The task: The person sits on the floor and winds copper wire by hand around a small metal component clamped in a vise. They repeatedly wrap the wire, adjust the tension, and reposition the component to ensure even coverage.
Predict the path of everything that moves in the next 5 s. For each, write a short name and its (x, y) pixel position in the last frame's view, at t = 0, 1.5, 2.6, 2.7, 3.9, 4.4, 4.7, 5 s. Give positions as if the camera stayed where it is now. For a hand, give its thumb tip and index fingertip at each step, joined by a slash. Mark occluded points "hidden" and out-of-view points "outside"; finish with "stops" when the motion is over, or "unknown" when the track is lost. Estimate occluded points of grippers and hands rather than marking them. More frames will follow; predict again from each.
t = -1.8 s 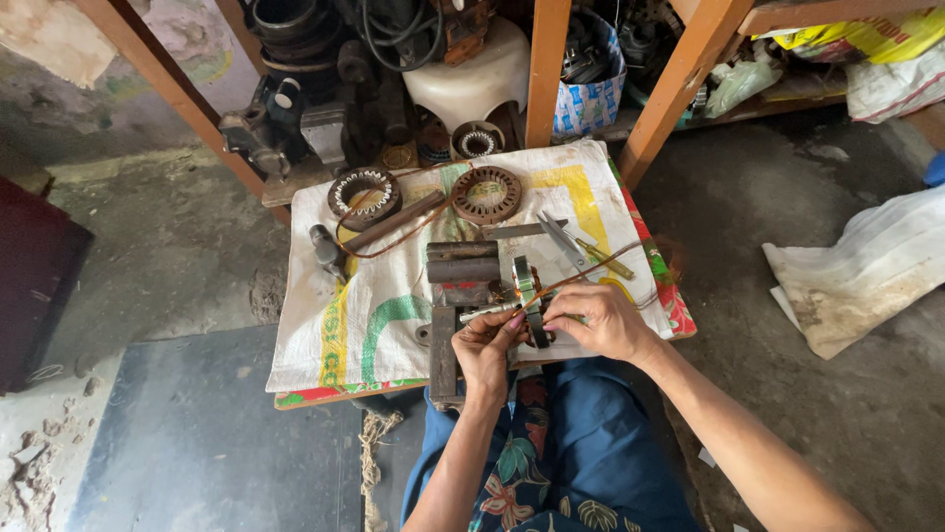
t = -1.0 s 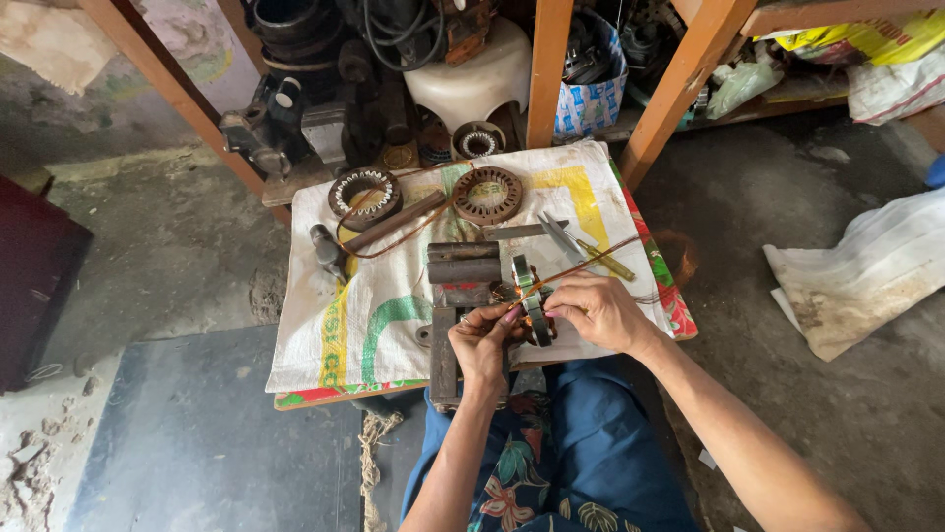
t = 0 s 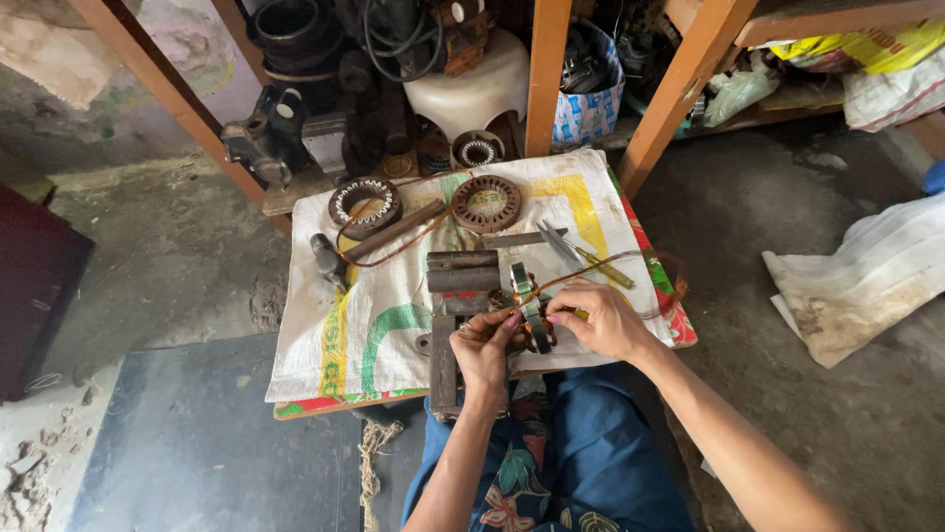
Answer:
copper wire coil: (614, 257) (624, 268) (626, 280) (627, 280) (633, 283) stops
right hand: (550, 319)/(553, 312) (542, 306)/(535, 299) (539, 305)/(545, 300) stops

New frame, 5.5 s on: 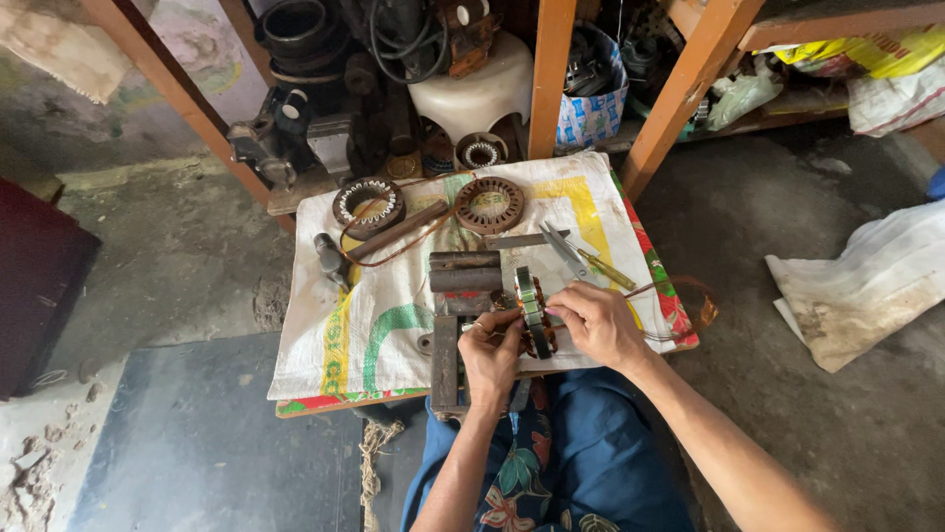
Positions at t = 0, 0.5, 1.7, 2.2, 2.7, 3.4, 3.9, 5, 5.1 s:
copper wire coil: (636, 291) (636, 291) (640, 295) (641, 298) (637, 309) stops
left hand: (520, 321)/(520, 315) (519, 322)/(519, 315) (520, 322)/(519, 316) (520, 324)/(519, 315) (523, 324)/(522, 318) (524, 324)/(522, 319) (487, 326)/(478, 311) (571, 361)/(519, 319) (573, 361)/(519, 319)
right hand: (551, 309)/(551, 305) (556, 308)/(559, 306) (548, 340)/(558, 327) (546, 325)/(550, 320) (545, 303)/(552, 315) (544, 299)/(559, 318) (545, 299)/(567, 316) stops

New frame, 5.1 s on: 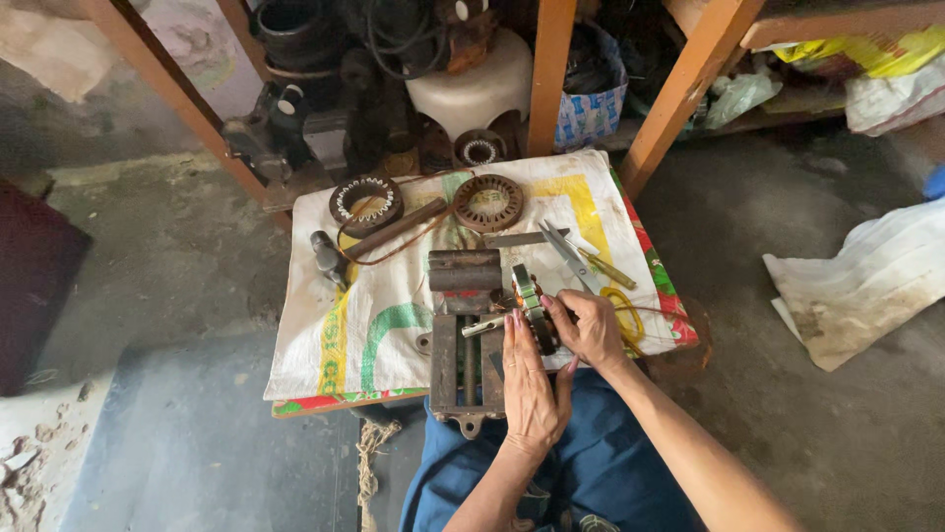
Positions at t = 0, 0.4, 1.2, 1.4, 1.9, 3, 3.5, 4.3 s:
copper wire coil: (639, 307) (639, 312) (642, 322) (639, 322) (628, 379) (638, 383) (640, 375) (625, 393)
left hand: (572, 362)/(518, 320) (571, 356)/(511, 313) (537, 340)/(506, 300) (537, 341)/(504, 301) (540, 344)/(506, 301) (536, 346)/(492, 309) (539, 347)/(501, 311) (535, 332)/(502, 296)
right hand: (544, 297)/(562, 312) (545, 293)/(547, 306) (546, 288)/(548, 313) (546, 290)/(545, 314) (551, 298)/(534, 309) (540, 296)/(535, 324) (541, 296)/(536, 315) (543, 307)/(549, 312)

